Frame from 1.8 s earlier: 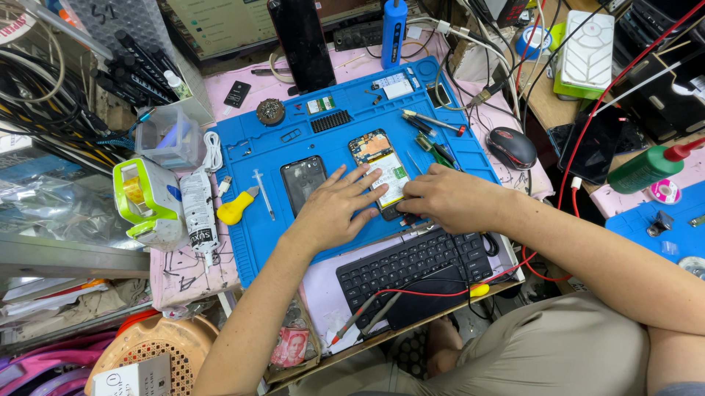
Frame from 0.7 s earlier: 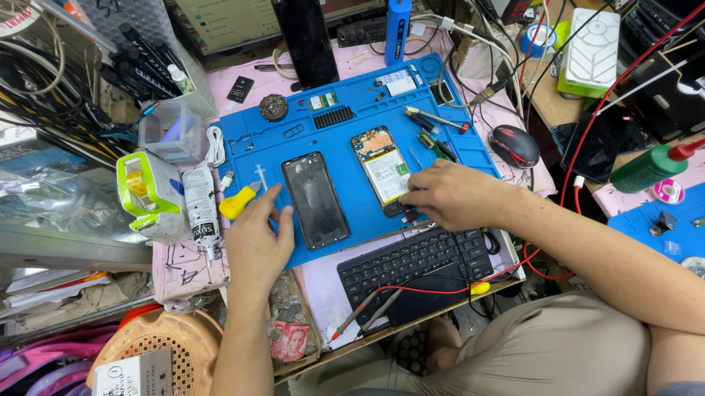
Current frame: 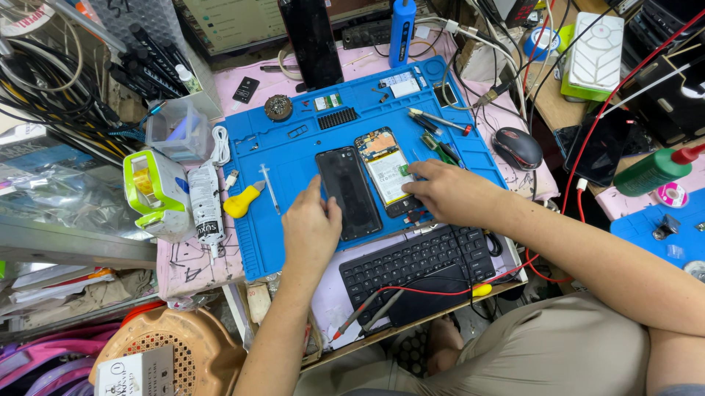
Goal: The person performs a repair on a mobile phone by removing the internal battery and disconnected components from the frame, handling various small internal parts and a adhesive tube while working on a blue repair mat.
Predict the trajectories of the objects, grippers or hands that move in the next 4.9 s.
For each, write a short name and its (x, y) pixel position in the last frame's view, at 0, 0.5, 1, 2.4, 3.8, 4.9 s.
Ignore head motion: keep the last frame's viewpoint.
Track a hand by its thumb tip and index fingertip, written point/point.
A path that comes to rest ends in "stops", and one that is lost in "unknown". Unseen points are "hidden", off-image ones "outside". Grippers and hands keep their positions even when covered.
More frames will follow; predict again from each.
small clear syringe: (270, 187) (270, 187) (270, 187) (270, 187) (281, 138) (284, 138)
left hand: (333, 200)/(319, 177) (338, 190)/(333, 177) (258, 193)/(254, 172) (246, 124)/(244, 113) (275, 144)/(275, 138) (230, 244)/(207, 224)

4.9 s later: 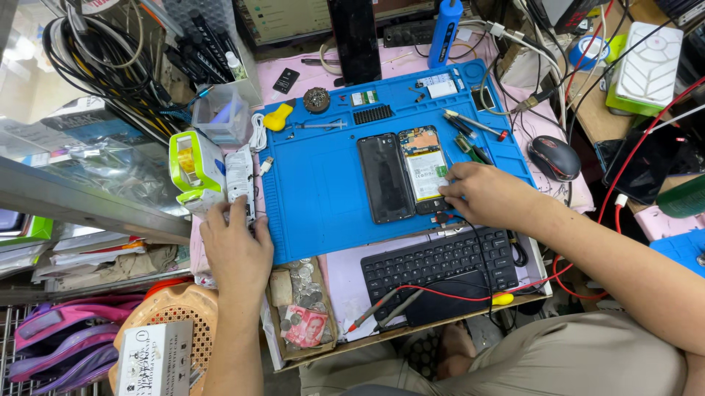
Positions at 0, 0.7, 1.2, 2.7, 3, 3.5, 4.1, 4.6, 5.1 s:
T-7000 adhesive tube: (240, 184) (333, 233) (367, 242) (186, 61) (213, 46) (231, 59) (227, 70) stops
left hand: (262, 220)/(243, 198) (301, 254)/(304, 231) (338, 266)/(342, 240) (199, 87)/(172, 59) (220, 78)/(191, 54) (229, 93)/(207, 72) (299, 174)/(298, 169) (300, 177)/(300, 171) (339, 282)/(336, 256)
right hand: (449, 203)/(443, 193) (422, 237)/(401, 182) (416, 222)/(395, 216) (437, 205)/(431, 192) (442, 206)/(437, 191) (444, 195)/(442, 186) (457, 180)/(452, 176) (454, 186)/(450, 188) (446, 188)/(453, 184)

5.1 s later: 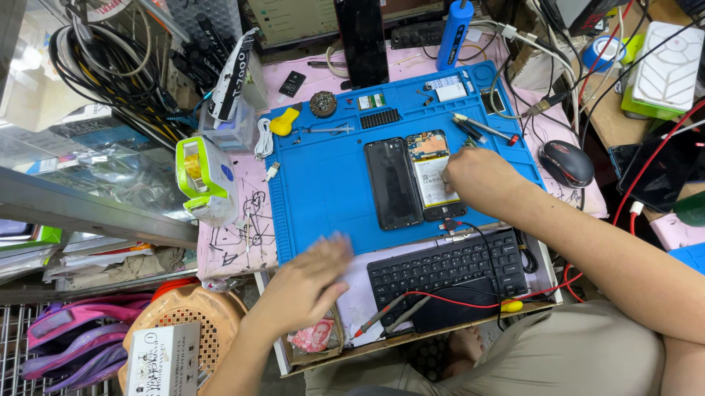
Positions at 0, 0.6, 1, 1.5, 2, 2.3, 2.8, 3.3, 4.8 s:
left hand: (343, 285)/(340, 259) (324, 202)/(326, 199) (318, 204)/(319, 201) (270, 199)/(258, 201) (287, 217)/(296, 201) (321, 246)/(321, 241) (326, 247)/(325, 240) (317, 249)/(321, 248) (339, 119)/(339, 122)

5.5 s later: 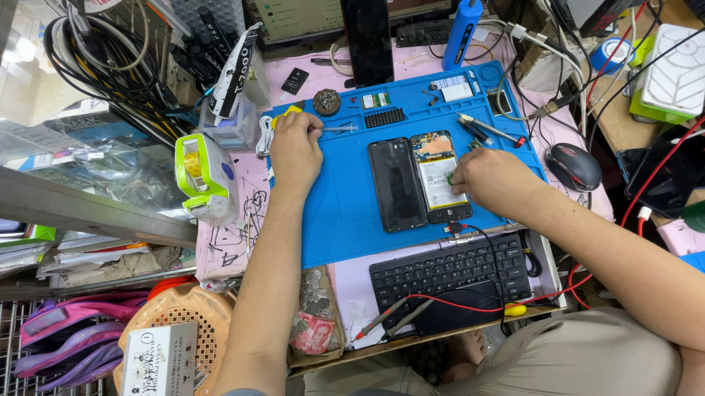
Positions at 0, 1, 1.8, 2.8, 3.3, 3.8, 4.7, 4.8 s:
black tweezers: (476, 132) (476, 132) (476, 132) (443, 157) (443, 157) (476, 130) stops
left hand: (318, 130)/(317, 129) (317, 132)/(320, 128) (329, 137)/(331, 135) stops
right hand: (456, 192)/(459, 187) (457, 192)/(459, 187) (458, 193)/(447, 170) (456, 172)/(449, 158) (455, 173)/(448, 158) (491, 142)/(487, 140) (503, 169)/(510, 162) (506, 168)/(511, 163)

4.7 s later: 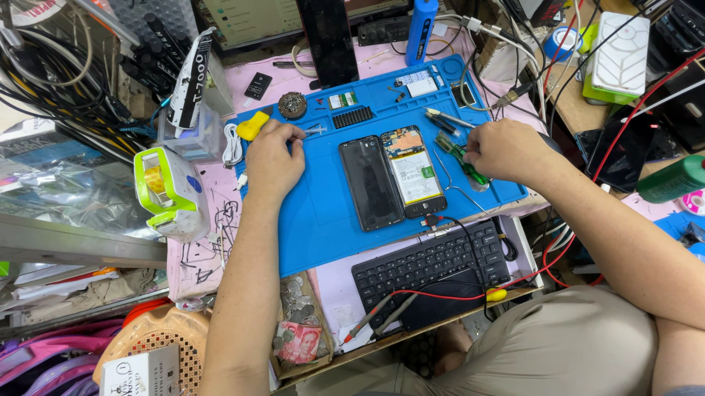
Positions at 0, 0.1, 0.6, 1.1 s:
right hand: (468, 161)/(474, 153) (471, 160)/(476, 154) (444, 197)/(456, 189) (428, 193)/(443, 178)

